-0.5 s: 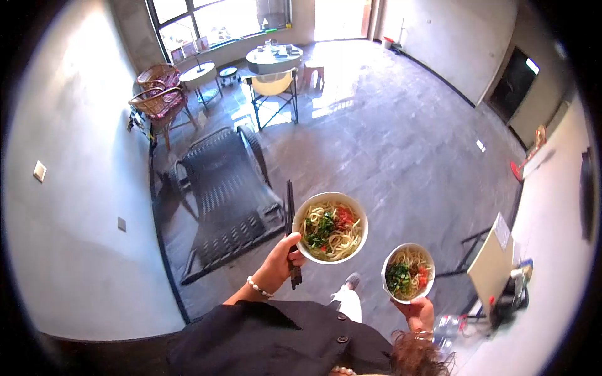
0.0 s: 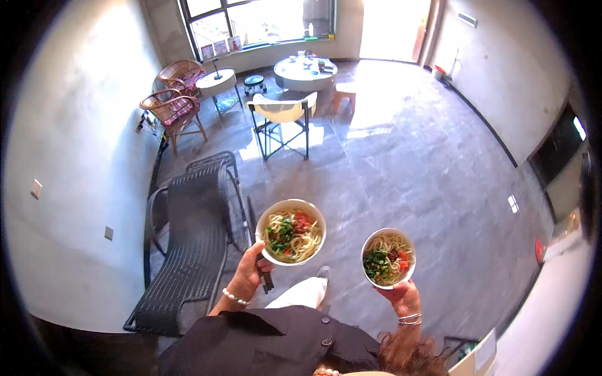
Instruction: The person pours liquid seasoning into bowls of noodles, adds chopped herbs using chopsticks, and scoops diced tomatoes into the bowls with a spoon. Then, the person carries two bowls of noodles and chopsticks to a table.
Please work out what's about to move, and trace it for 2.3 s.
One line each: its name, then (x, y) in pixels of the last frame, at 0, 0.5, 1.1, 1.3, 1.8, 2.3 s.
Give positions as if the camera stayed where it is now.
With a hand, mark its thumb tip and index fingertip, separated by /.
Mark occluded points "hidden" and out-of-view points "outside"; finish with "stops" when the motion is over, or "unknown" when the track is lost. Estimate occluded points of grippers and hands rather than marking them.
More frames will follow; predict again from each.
larger white bowl of noodles: (291, 232) (286, 237) (200, 264) (205, 255) (110, 330) (260, 126)
smaller white bowl of noodles: (388, 258) (394, 277) (370, 312) (384, 319) outside (393, 134)
bunch of black chopsticks: (259, 246) (249, 251) (162, 285) (162, 272) (96, 337) (212, 137)
left hand: (263, 243)/(266, 245) (256, 248)/(260, 250) (165, 282)/(172, 284) (168, 275)/(177, 276) (98, 340)/(105, 341) (225, 141)/(226, 142)
right hand: (399, 284)/(395, 267) (404, 308)/(400, 284) (389, 364)/(388, 327) outside/(402, 336) outside (427, 155)/(411, 149)

